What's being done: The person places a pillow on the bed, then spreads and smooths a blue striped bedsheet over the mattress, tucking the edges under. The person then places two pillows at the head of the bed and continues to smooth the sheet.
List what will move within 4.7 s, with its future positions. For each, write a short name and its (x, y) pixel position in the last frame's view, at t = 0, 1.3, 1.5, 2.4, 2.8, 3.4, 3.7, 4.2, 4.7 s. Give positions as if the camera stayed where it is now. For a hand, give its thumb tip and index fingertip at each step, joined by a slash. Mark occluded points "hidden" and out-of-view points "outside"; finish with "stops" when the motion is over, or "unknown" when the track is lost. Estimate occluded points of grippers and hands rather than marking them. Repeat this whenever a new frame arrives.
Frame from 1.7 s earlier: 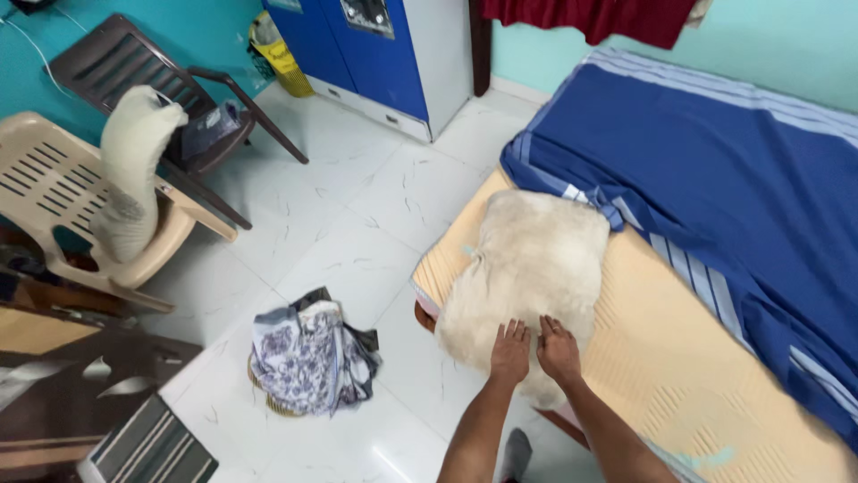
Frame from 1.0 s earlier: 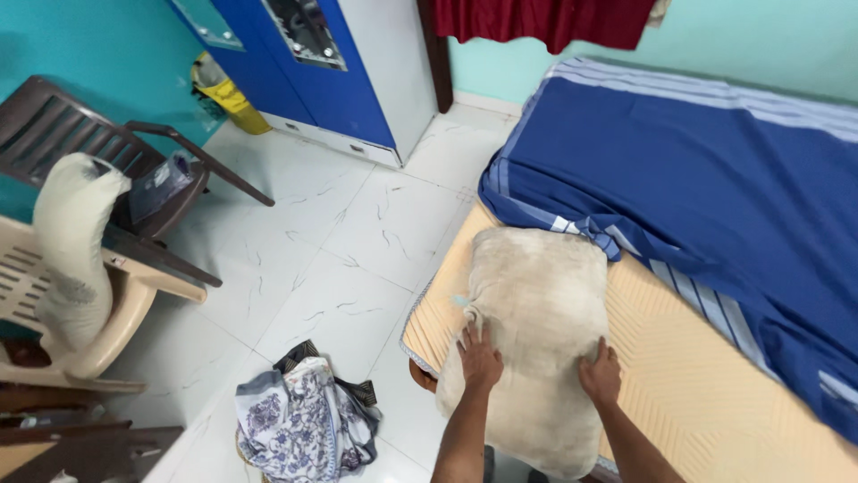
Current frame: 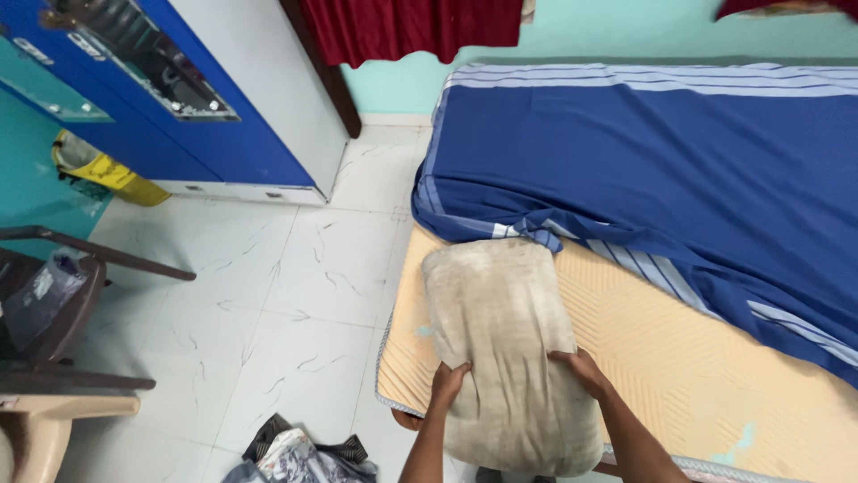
stained beige pillow: (509, 352) (633, 401) (654, 414) (839, 459) outside outside outside outside outside
left hand: (472, 359)/(455, 352) (579, 369)/(577, 352) (598, 378)/(600, 359) (742, 417)/(733, 398) (812, 409)/(797, 388) outside outside outside outside
right hand: (549, 351)/(556, 347) (700, 407)/(699, 387) (724, 421)/(721, 400) outside outside outside outside outside outside

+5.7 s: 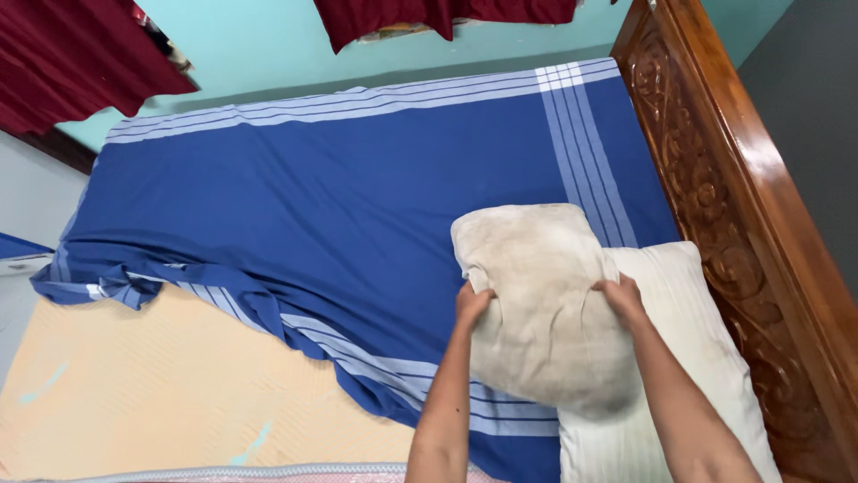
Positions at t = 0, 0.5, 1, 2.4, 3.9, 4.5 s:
blue striped bedsheet: (362, 208) (362, 208) (362, 208) (362, 208) (362, 248) (362, 259)
left hand: (493, 292)/(478, 279) (496, 309)/(478, 307) (491, 322)/(480, 291) (348, 423)/(350, 391) (335, 458)/(327, 455) outside
right hand: (595, 286)/(597, 278) (590, 301)/(608, 299) (525, 293)/(531, 267) (390, 415)/(395, 390) (362, 478)/(364, 459) outside

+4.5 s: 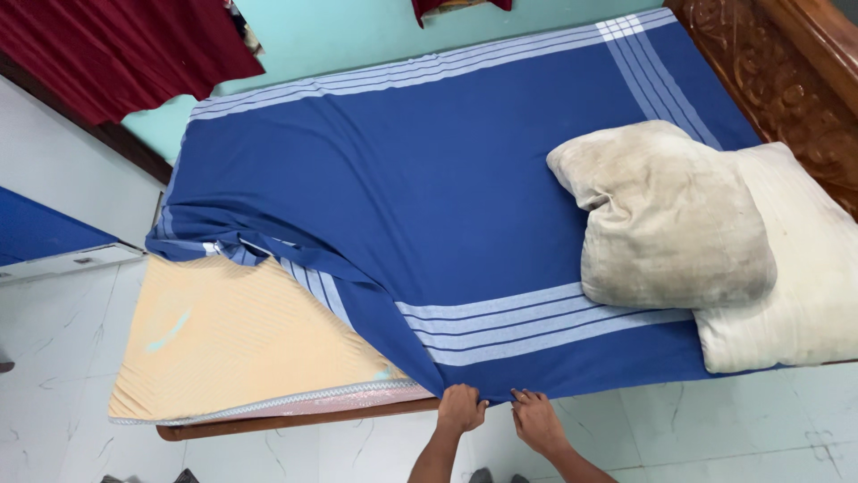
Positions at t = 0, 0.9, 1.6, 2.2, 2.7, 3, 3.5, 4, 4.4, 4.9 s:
blue striped bedsheet: (449, 208) (452, 211) (460, 190) stops
left hand: (488, 401)/(475, 400) (467, 438)/(464, 414) (472, 375)/(470, 344) (453, 366)/(447, 335) (373, 371)/(372, 340) (328, 381)/(328, 349) (286, 372)/(284, 341) (235, 361)/(236, 331) (219, 353)/(223, 325) (223, 353)/(230, 323)
right hand: (512, 409)/(513, 403) (518, 433)/(514, 415) (499, 376)/(502, 344) (458, 364)/(459, 332) (389, 365)/(391, 331) (341, 371)/(346, 340) (296, 353)/(300, 323) (245, 341)/(253, 312) (227, 346)/(238, 319) (240, 342)/(253, 316)

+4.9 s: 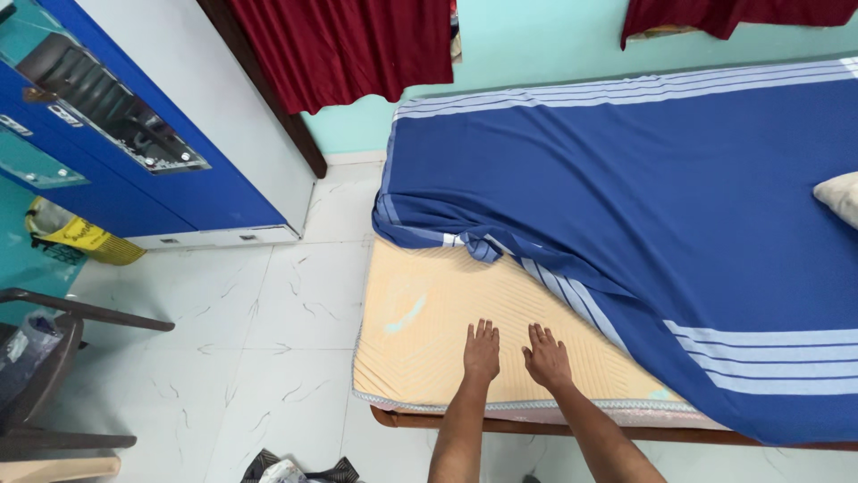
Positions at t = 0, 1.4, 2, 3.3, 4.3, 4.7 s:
left hand: (492, 353)/(495, 323) (484, 345)/(492, 321) (484, 346)/(494, 318) (514, 369)/(524, 341) (521, 340)/(529, 314) (537, 322)/(543, 296)
right hand: (522, 345)/(530, 320) (511, 351)/(526, 329) (514, 347)/(530, 326) (557, 370)/(574, 348) (571, 346)/(584, 324) (597, 343)/(609, 321)

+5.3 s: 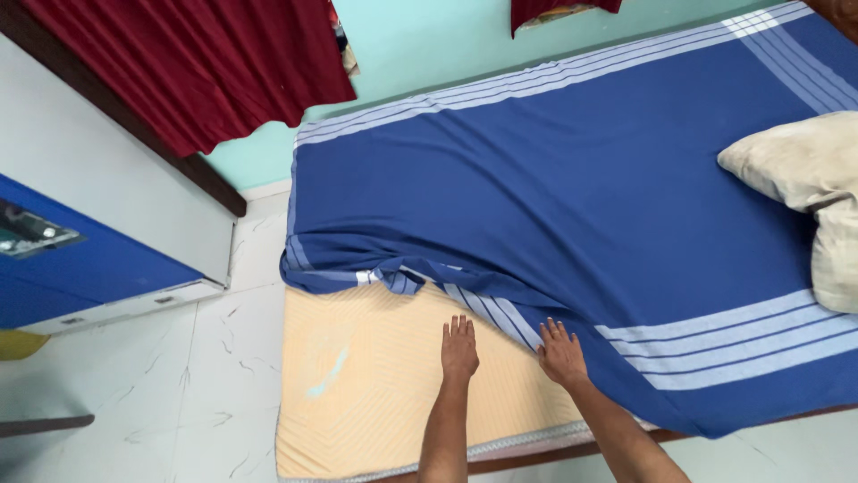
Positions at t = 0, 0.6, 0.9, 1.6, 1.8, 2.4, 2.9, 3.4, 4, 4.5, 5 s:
blue striped bedsheet: (583, 215) (583, 215) (576, 215) (571, 234) (564, 243) (559, 252) (562, 251) (560, 248) (564, 248) (541, 238) (541, 238)
left hand: (469, 344)/(468, 315) (477, 340)/(467, 318) (482, 329)/(470, 316) (427, 317)/(422, 319) (387, 348)/(378, 358) (359, 453)/(361, 466) outside/(491, 449) (487, 454)/(488, 455) (502, 469)/(503, 461) (499, 454)/(499, 425) (480, 448)/(481, 409)
right hand: (536, 343)/(541, 319) (549, 324)/(549, 304) (533, 318)/(534, 307) (497, 438)/(504, 436) (493, 444)/(501, 441) (501, 465)/(492, 460) (501, 460)/(496, 454) (532, 452)/(520, 437) (540, 457)/(530, 453) (528, 436)/(526, 417) (545, 420)/(547, 387)

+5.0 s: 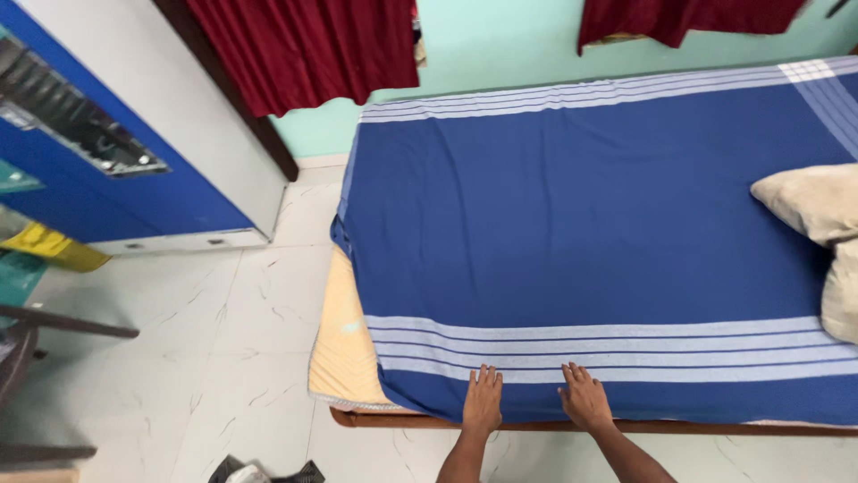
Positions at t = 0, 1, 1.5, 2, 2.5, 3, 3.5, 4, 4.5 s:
left hand: (494, 400)/(499, 367) (365, 406)/(363, 363) (334, 384)/(337, 344) (320, 367)/(329, 328) (314, 369)/(330, 333) (315, 367)/(330, 332) (321, 365)/(338, 331) (308, 352)/(330, 325) (309, 354)/(331, 327)
right hand: (556, 384)/(563, 357) (416, 378)/(424, 351) (370, 361)/(379, 335) (365, 340)/(376, 316) (351, 350)/(368, 328) (348, 346)/(366, 327) (347, 348)/(368, 330) (331, 346)/(354, 334) (326, 359)/(350, 346)

